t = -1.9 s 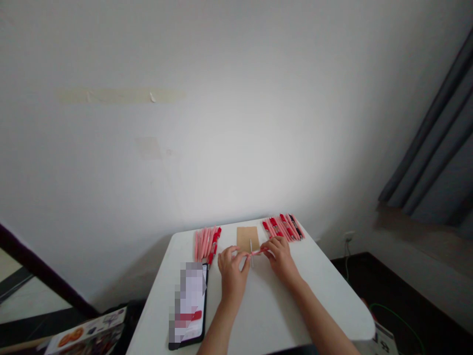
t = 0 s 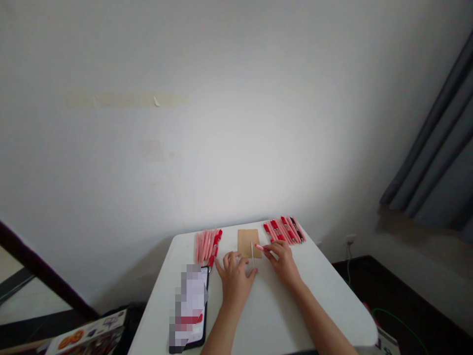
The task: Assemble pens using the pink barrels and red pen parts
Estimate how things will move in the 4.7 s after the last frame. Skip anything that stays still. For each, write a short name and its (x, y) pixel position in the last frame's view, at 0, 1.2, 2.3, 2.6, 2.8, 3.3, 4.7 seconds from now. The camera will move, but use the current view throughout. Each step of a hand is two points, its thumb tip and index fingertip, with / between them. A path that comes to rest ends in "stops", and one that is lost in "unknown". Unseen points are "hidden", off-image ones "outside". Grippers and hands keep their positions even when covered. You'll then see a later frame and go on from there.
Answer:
white pen refill: (253, 253) (248, 253) (252, 257) (253, 257) (253, 255) (260, 248) (266, 242)
pink pen rear barrel: (262, 248) (262, 249) (260, 261) stops
left hand: (253, 270)/(249, 264) (238, 262)/(240, 262) (242, 260)/(244, 260) (243, 261)/(245, 261) (240, 261)/(240, 258) (233, 262)/(231, 263) (241, 266)/(239, 266)

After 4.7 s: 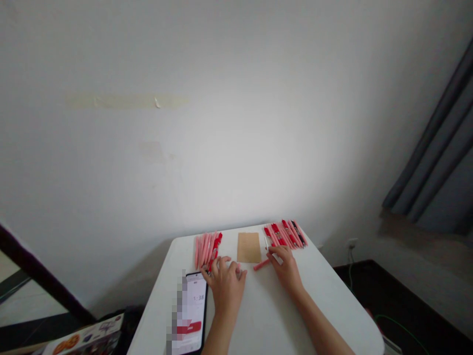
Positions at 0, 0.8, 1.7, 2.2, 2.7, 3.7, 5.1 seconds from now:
white pen refill: (267, 246) (268, 249) (267, 258) (266, 260) (265, 259) (265, 263) (258, 258)
pink pen front barrel: hidden hidden (236, 262) (236, 262) (236, 261) (249, 269) (270, 295)
left hand: (241, 271)/(239, 271) (240, 271)/(242, 271) (240, 270)/(244, 269) (241, 268)/(245, 268) (241, 267)/(244, 267) (247, 268)/(250, 267) (244, 264)/(246, 262)
right hand: (269, 253)/(267, 250) (266, 255)/(266, 252) (263, 259)/(264, 258) (260, 262)/(260, 265) (259, 262)/(261, 264) (258, 265)/(260, 264) (261, 264)/(261, 250)

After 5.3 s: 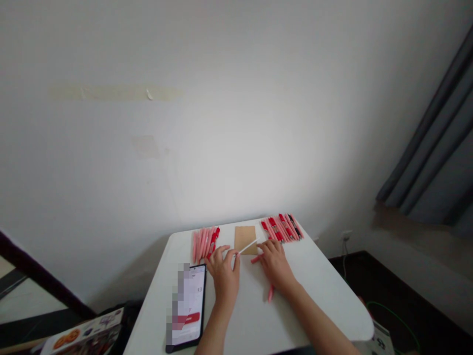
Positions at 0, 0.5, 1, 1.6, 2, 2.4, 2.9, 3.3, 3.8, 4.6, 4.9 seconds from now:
white pen refill: (246, 248) (245, 244) (254, 251) (248, 252) (248, 252) (252, 248) stops
pink pen front barrel: (271, 293) (271, 293) (271, 293) (271, 293) (271, 293) (271, 293) (271, 293) (264, 283) (259, 272) (249, 265) (239, 254)
left hand: (236, 256)/(238, 254) (235, 256)/(236, 254) (244, 259)/(245, 259) (241, 257)/(243, 257) (243, 257)/(243, 252) (241, 257)/(237, 248) (261, 280)/(257, 275) (259, 278)/(258, 274) (256, 274)/(256, 274) (248, 267)/(249, 267) (236, 260)/(238, 256)
right hand: (262, 255)/(255, 246) (271, 249)/(264, 240) (266, 245)/(260, 235) (253, 254)/(248, 251) (252, 252)/(249, 251) (256, 249)/(252, 247) (259, 246)/(256, 245) stops

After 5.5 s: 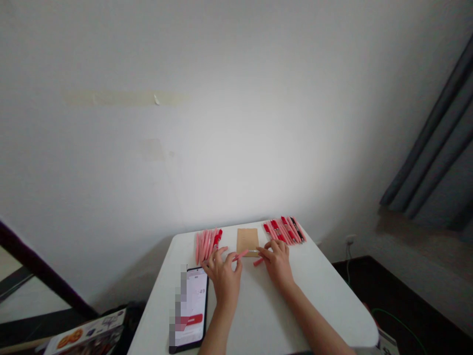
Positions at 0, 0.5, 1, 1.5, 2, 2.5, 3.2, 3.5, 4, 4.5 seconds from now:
pink pen rear barrel: (259, 261) (259, 261) (259, 261) (259, 261) (259, 261) (261, 261) (267, 248) (269, 246) (263, 250) (259, 253)
right hand: (261, 253)/(256, 248) (261, 253)/(254, 249) (261, 255)/(256, 246) (259, 256)/(255, 255) (259, 257)/(257, 243) (264, 257)/(260, 256) (267, 248)/(265, 248) (273, 244)/(270, 245) (266, 249)/(264, 248) (263, 252)/(260, 252)

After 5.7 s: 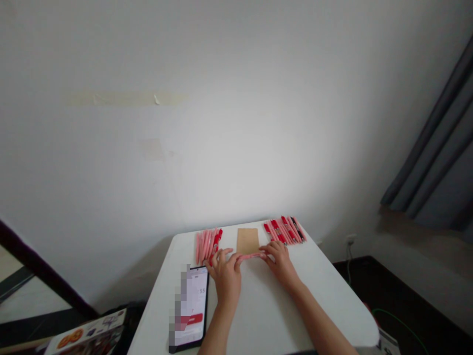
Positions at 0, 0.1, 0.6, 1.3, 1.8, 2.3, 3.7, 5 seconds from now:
pink pen rear barrel: (259, 254) (259, 253) (259, 251) (259, 253) (260, 252) (259, 252) (259, 253) (268, 248)
left hand: (238, 259)/(241, 256) (238, 258)/(241, 256) (237, 258)/(240, 255) (238, 257)/(241, 256) (239, 257)/(241, 256) (237, 257)/(240, 257) (240, 259)/(240, 254) (248, 262)/(248, 259)
right hand: (260, 254)/(259, 251) (261, 254)/(261, 247) (261, 253)/(262, 247) (263, 251)/(263, 251) (263, 251)/(263, 251) (263, 251)/(263, 249) (265, 249)/(265, 252) (269, 245)/(268, 247)

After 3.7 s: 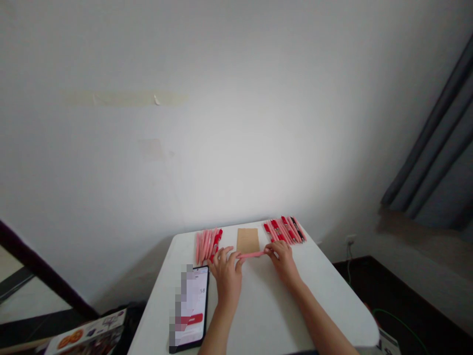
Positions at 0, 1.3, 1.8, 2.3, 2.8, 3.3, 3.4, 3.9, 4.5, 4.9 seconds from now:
pink pen front barrel: (246, 255) (253, 256) (270, 259) (271, 261) (271, 260) (263, 242) (260, 243) (261, 248) (260, 259) (261, 259)
pink pen rear barrel: (259, 253) (268, 248) (281, 247) (282, 250) (282, 248) (280, 240) (278, 242) (279, 247) (271, 251) (272, 250)
brown paper square: (248, 243) (248, 243) (248, 243) (248, 243) (249, 248) (251, 251) (252, 255) (255, 260) stops
left hand: (240, 259)/(240, 254) (248, 262)/(248, 259) (250, 266)/(248, 257) (250, 267)/(248, 257) (248, 268)/(247, 259) (244, 265)/(249, 263) (245, 265)/(249, 263) (250, 269)/(248, 259) (249, 272)/(248, 258) (250, 273)/(249, 260)
right hand: (265, 249)/(265, 252) (269, 245)/(268, 247) (289, 236)/(286, 239) (293, 235)/(290, 247) (287, 238)/(285, 240) (284, 238)/(278, 237) (279, 240)/(276, 242) (269, 246)/(265, 248) (259, 260)/(259, 259) (259, 261)/(259, 259)

